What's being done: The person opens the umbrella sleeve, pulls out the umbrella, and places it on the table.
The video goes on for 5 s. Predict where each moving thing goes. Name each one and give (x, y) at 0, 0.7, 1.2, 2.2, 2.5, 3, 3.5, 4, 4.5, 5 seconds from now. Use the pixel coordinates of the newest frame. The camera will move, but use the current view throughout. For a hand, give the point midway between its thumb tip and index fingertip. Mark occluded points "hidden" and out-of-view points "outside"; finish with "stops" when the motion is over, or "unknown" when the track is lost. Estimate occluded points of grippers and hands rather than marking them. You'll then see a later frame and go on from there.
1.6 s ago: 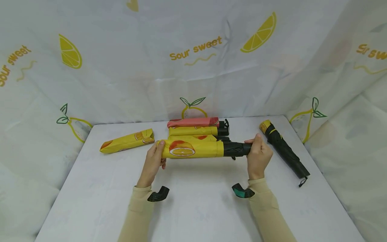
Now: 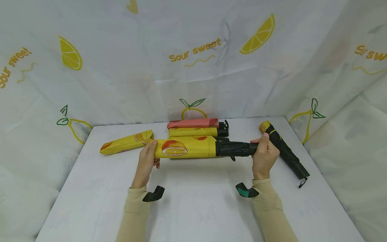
yellow umbrella sleeve with large orange print: (183, 148) (181, 148) (180, 148) (178, 148) (176, 148) (173, 148) (172, 148) (170, 148) (168, 148) (166, 148)
left hand: (160, 147) (159, 146) (158, 146) (156, 145) (155, 144) (152, 144) (150, 143) (148, 143) (147, 142) (145, 142)
right hand: (263, 138) (265, 138) (266, 138) (268, 138) (267, 138) (270, 137) stops

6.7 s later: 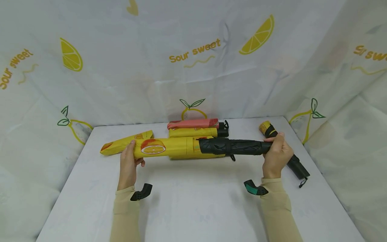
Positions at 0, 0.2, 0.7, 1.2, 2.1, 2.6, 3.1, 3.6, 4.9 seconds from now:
yellow umbrella sleeve with large orange print: (162, 147) (161, 147) (158, 146) (156, 144) (132, 156) (132, 159) (130, 161) stops
black folded umbrella with yellow tip: (236, 147) (236, 146) (237, 147) (254, 146) (281, 158) (286, 154) (282, 151) (275, 152) (263, 146)
left hand: (141, 142) (140, 142) (137, 142) (135, 142) (112, 160) (111, 161) (101, 161) (136, 156) (161, 146)
right hand: (278, 137) (278, 136) (281, 136) (297, 143) (325, 163) (320, 167) (300, 166) (292, 171) (264, 140)

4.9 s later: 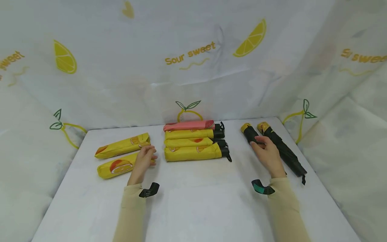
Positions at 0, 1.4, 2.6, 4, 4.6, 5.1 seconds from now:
left hand: (157, 148) (168, 153) (169, 150) stops
right hand: (259, 140) (228, 152) (225, 143) (227, 145) (229, 147) (228, 153)

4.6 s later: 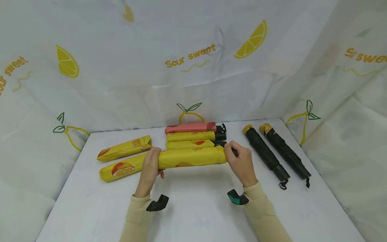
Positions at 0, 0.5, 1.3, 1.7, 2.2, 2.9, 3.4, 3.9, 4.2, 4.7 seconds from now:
right hand: (230, 150) (229, 156) (234, 155) (236, 154) (239, 152) (237, 150) (240, 149) (239, 150) (238, 152) (237, 152)

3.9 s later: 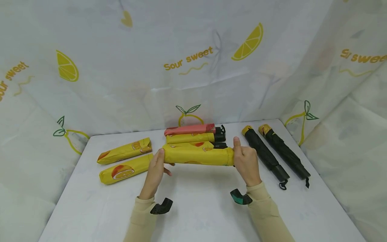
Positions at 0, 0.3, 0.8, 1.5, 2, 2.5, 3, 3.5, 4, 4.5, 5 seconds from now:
yellow umbrella sleeve with small fruit prints: (197, 155) (194, 158) (193, 159) (194, 159) (192, 154) (192, 155) (187, 154) (184, 155) (182, 155) (180, 154) (178, 154)
left hand: (171, 152) (170, 150) (168, 149) (167, 148) (166, 147) (167, 149) (162, 149) (159, 149) (155, 149) (152, 149) (152, 149)
right hand: (238, 150) (237, 152) (236, 153) (236, 150) (239, 147) (240, 147) (241, 147) (242, 146) (244, 146) stops

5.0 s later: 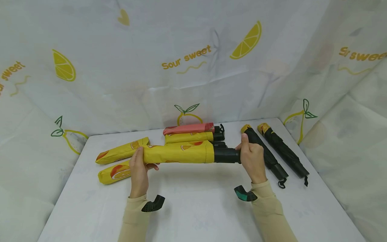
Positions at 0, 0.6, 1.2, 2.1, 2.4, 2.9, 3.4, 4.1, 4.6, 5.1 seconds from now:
yellow umbrella sleeve with small fruit prints: (177, 154) (176, 154) (174, 154) (169, 154) (168, 154) (165, 154) (163, 154) stops
left hand: (150, 149) (148, 149) (146, 148) (141, 149) (140, 148) (138, 149) (136, 148) stops
right hand: (244, 144) (244, 144) (247, 143) (249, 143) (249, 143) (250, 143) (250, 143) (253, 142) (256, 141) (259, 141)

